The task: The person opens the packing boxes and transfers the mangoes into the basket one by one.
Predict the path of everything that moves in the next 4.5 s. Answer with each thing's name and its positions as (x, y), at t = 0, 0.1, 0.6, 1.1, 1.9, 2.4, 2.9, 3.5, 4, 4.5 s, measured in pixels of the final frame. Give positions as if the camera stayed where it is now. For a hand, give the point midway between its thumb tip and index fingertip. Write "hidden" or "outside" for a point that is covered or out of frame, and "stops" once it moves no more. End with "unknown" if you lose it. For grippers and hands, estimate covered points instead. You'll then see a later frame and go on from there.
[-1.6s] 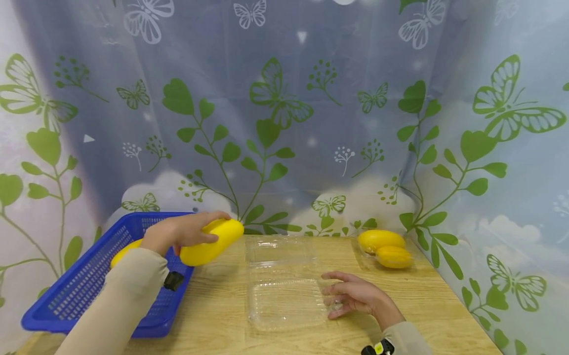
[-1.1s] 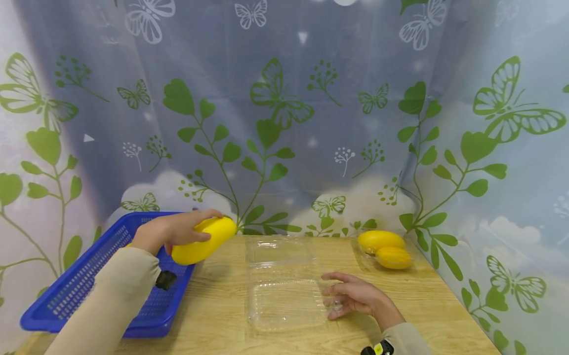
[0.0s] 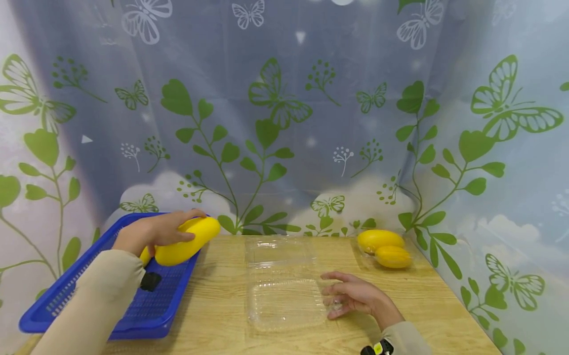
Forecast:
large yellow mango: (188, 243) (186, 243) (180, 242) (175, 244) (167, 247) (168, 248) (166, 252) (163, 258) (166, 259) (170, 257)
left hand: (207, 225) (206, 226) (200, 224) (193, 225) (185, 229) (186, 230) (183, 233) (180, 238) stops

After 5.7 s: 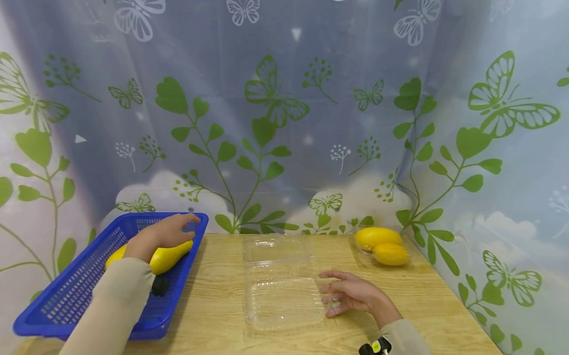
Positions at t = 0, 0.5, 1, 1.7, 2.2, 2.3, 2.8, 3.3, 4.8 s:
empty clear plastic clamshell box: (283, 285) (283, 285) (283, 285) (283, 285) (282, 284) (281, 284) (268, 281) (255, 280) (246, 280)
left hand: (203, 227) (235, 240) (247, 266) (249, 276) (247, 278) (244, 277) (232, 276) (222, 274) (217, 267)
right hand: (321, 276) (321, 275) (321, 275) (321, 275) (320, 275) (318, 275) (307, 272) (293, 273) (284, 272)

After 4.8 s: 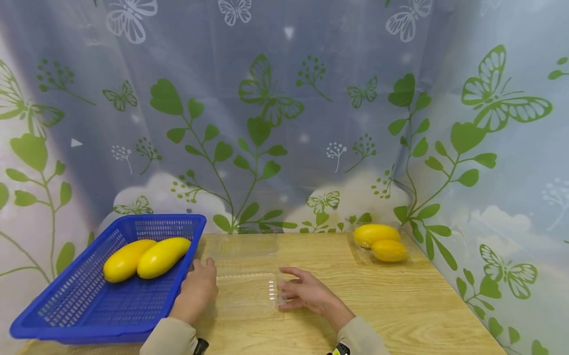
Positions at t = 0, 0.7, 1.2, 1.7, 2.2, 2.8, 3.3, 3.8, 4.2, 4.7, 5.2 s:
clear plastic box with two mangoes: (380, 244) (380, 244) (380, 244) (380, 244) (378, 244) (360, 255) (348, 265) (342, 273) (340, 275) stops
left hand: (215, 267) (252, 252) (286, 251) (289, 254) (291, 255) (299, 262) (310, 271) stops
right hand: (282, 271) (315, 252) (370, 230) (398, 228) (396, 235) (379, 246) (370, 256) (367, 265) (366, 265) (363, 263) (362, 265)

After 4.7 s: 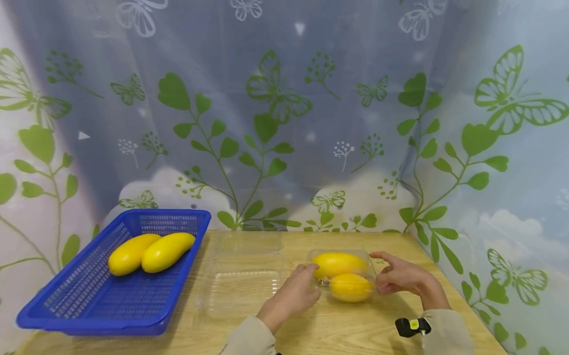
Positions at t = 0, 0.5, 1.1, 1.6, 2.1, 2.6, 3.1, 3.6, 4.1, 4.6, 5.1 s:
right hand: (368, 264) (366, 265) (363, 264) (351, 271) (349, 270) (347, 269) (345, 270) (348, 268) stops

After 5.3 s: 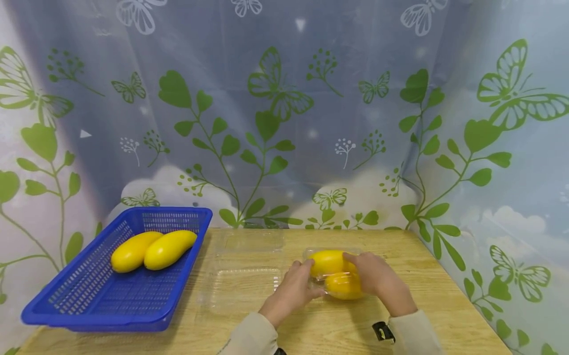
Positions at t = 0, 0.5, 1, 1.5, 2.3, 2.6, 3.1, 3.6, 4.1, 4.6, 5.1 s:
right hand: (351, 263) (354, 267) (356, 267) (354, 265) (370, 256) (368, 261) (363, 263) stops

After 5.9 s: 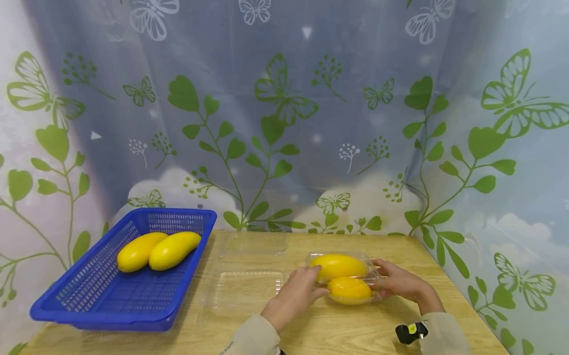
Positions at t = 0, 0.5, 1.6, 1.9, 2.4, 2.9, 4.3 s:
left hand: (324, 276) (323, 278) (323, 272) (318, 273) (315, 266) (314, 258) (308, 238)

